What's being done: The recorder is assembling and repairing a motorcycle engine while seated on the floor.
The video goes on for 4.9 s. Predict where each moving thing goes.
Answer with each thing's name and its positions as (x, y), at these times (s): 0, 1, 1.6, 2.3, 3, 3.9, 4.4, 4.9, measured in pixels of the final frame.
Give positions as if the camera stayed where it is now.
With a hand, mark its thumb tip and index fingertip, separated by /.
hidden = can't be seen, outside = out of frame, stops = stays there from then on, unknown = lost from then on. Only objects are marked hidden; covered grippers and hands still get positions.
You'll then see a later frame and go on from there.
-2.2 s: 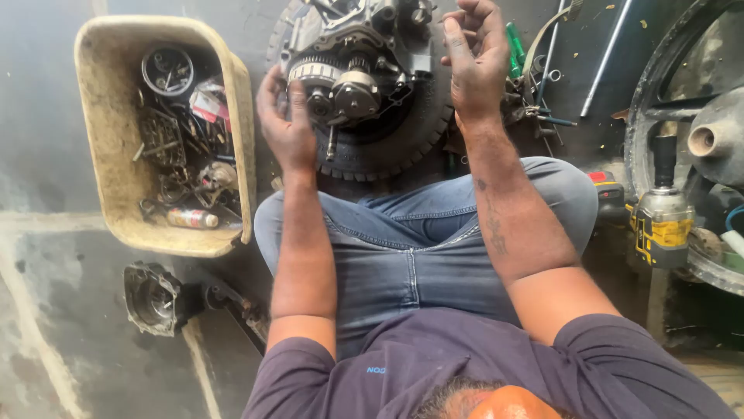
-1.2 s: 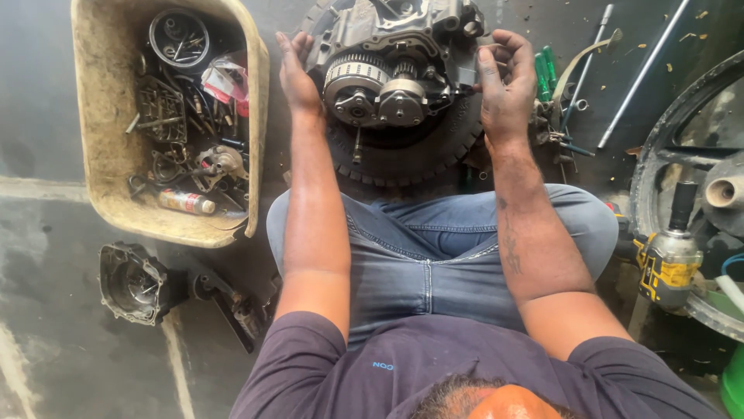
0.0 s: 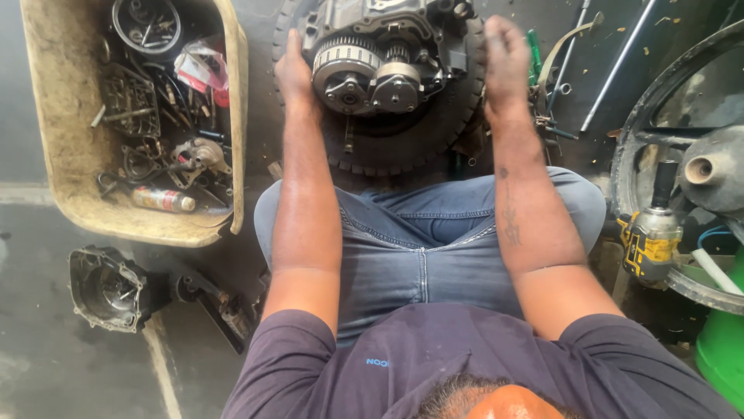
motorcycle engine crankcase: (386, 47) (394, 59) (430, 53) (419, 58) (408, 41) (395, 62) (400, 63) (405, 64)
left hand: (287, 32)/(312, 31) (294, 35)/(321, 33) (324, 26)/(326, 12) (329, 29)/(331, 21) (327, 29)/(331, 18) (326, 22)/(323, 43) unknown
right hand: (491, 22)/(485, 21) (477, 44)/(471, 75) (513, 48)/(494, 55) (518, 54)/(516, 67) (525, 36)/outside (457, 13)/(466, 6) (478, 41)/(518, 6) (528, 36)/(530, 32)

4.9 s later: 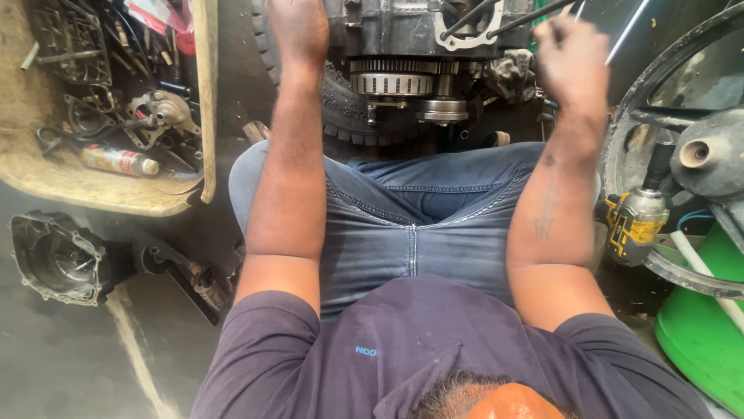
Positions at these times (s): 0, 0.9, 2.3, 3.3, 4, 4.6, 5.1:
motorcycle engine crankcase: (413, 42) outside stops
dirty brown rag: (511, 73) (518, 96) (203, 91) (389, 30) (423, 35) (307, 71) (268, 52)
left hand: outside/(306, 1) (316, 33)/(323, 11) (76, 20)/outside (352, 56)/(351, 50) (394, 37)/(390, 14) (253, 31)/(240, 20) outside/(223, 3)
right hand: (545, 19)/(546, 15) (503, 27)/(497, 24) outside outside outside outside unknown

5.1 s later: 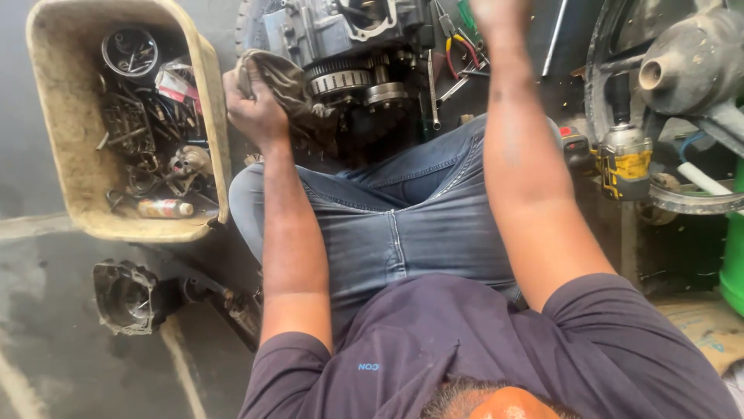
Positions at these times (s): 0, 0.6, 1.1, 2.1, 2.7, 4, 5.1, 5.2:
dirty brown rag: (287, 88) (312, 89) (313, 76) (321, 68) hidden (245, 131) stops
red and yellow handled pliers: (456, 42) (460, 38) outside (349, 114) (297, 171) (339, 125) (341, 115) (353, 120)
left hand: (246, 59)/(252, 68) (244, 65)/(270, 87) (249, 58)/(259, 75) (262, 57)/(269, 72) (259, 124)/(260, 105) (266, 71)/(257, 76) (276, 70)/(265, 72) (278, 71)/(267, 71)

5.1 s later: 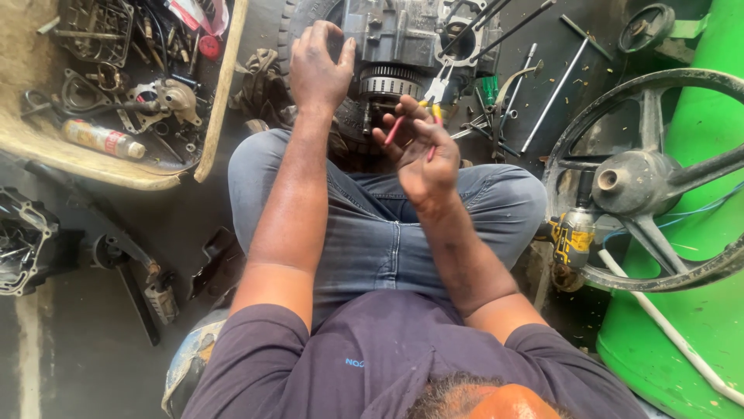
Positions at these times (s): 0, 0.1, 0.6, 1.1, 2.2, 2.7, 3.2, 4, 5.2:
red and yellow handled pliers: (430, 105) (433, 113) (429, 111) (440, 98) (454, 110) (452, 112) (452, 110) (459, 106) (501, 72)
left hand: (350, 41)/(337, 37) (350, 43)/(337, 38) (353, 42)/(337, 37) (352, 44)/(339, 41) (356, 44)/(341, 38) (357, 43)/(341, 38) (355, 44)/(340, 38) (361, 36)/(344, 32) (369, 27)/(349, 23)
right hand: (421, 122)/(407, 100) (422, 124)/(412, 104) (422, 136)/(402, 111) (439, 116)/(420, 91) (453, 137)/(439, 132) (453, 138)/(425, 114) (458, 134)/(430, 110) (462, 131)/(438, 114) (519, 106)/(535, 102)

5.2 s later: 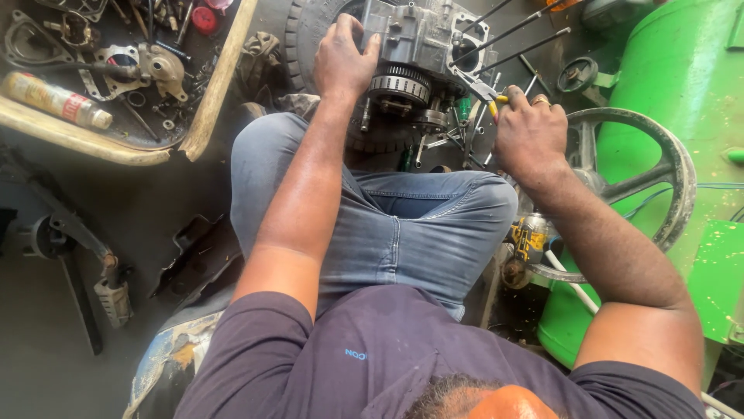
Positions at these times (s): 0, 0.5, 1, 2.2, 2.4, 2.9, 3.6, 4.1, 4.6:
right hand: (502, 124)/(513, 122) (504, 126)/(514, 122) (512, 112)/(521, 110) (504, 116)/(518, 114) (502, 117)/(517, 117) (510, 115)/(520, 100) (502, 115)/(514, 115) stops

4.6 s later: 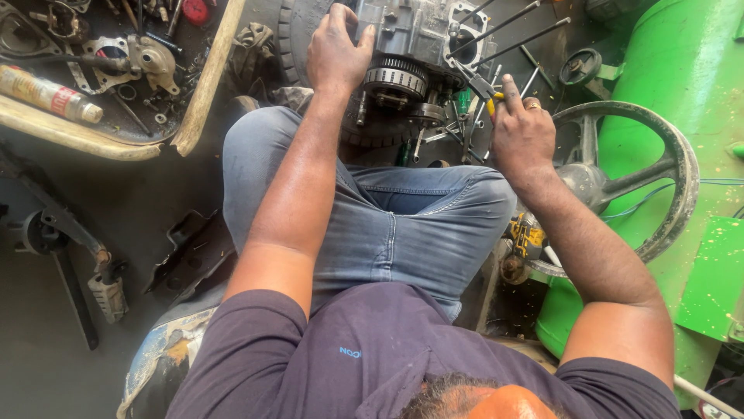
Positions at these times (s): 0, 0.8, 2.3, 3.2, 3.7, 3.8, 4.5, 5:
red and yellow handled pliers: (486, 92) (484, 91) (484, 93) (481, 96) (470, 110) (470, 115) (484, 104) hidden
left hand: (369, 29)/(351, 22) (367, 32)/(350, 24) (368, 31)/(351, 24) (367, 31)/(349, 23) (367, 30)/(349, 22) (366, 30)/(348, 22) (354, 51)/(331, 42) (356, 48)/(340, 38)
right hand: (498, 118)/(507, 109) (495, 112)/(506, 109) (498, 115)/(510, 108) (492, 117)/(499, 121) (483, 134)/(466, 127) (483, 143)/(462, 133) (470, 119)/(472, 125) (445, 116)/(448, 125)

